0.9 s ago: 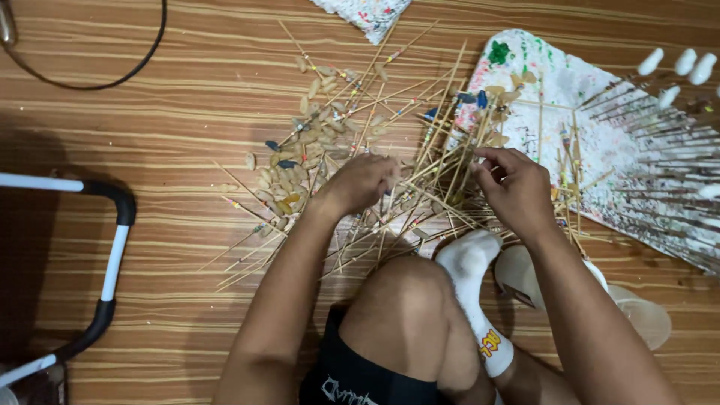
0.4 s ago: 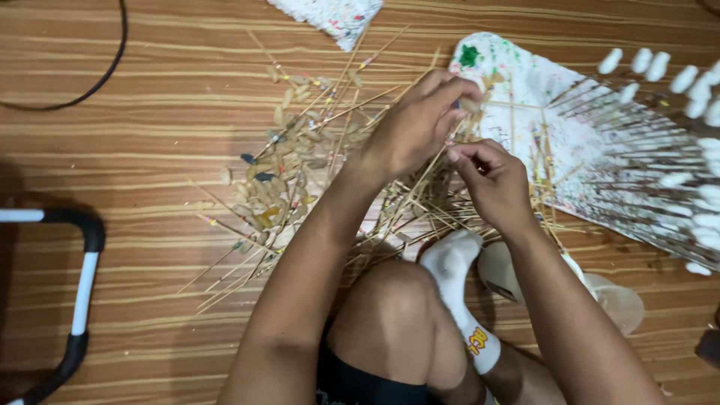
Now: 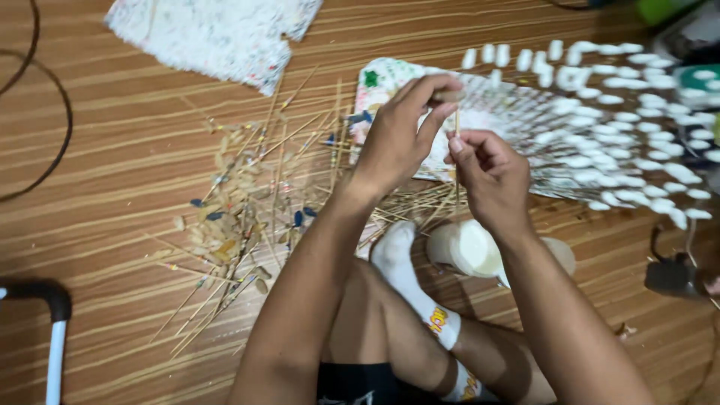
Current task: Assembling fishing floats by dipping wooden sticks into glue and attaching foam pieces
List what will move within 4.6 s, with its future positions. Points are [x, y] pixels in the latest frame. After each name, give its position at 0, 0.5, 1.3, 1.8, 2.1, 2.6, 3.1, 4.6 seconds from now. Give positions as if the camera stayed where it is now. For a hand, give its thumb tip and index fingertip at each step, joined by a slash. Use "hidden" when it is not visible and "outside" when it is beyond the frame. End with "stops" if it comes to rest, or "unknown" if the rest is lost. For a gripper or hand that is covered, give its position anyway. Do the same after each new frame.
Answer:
thin wooden stick: [457, 155] [509, 264] [506, 278] [502, 275] [506, 274] [510, 273] [544, 308] [499, 302]
small oval foam float body: [449, 96] [482, 215] [460, 266] hidden hidden hidden [480, 258] [475, 259]
left hand: [450, 110]/[456, 86] [484, 227]/[483, 207] [454, 218]/[454, 205] [458, 216]/[458, 204] [454, 217]/[454, 204] [447, 219]/[449, 206] [476, 266]/[480, 264] [431, 227]/[438, 221]
right hand: [457, 145]/[451, 142] [513, 245]/[494, 244] [492, 274]/[485, 267] [488, 271]/[481, 268] [491, 269]/[482, 270] [496, 268]/[488, 267] [526, 293]/[521, 286] [492, 299]/[491, 290]

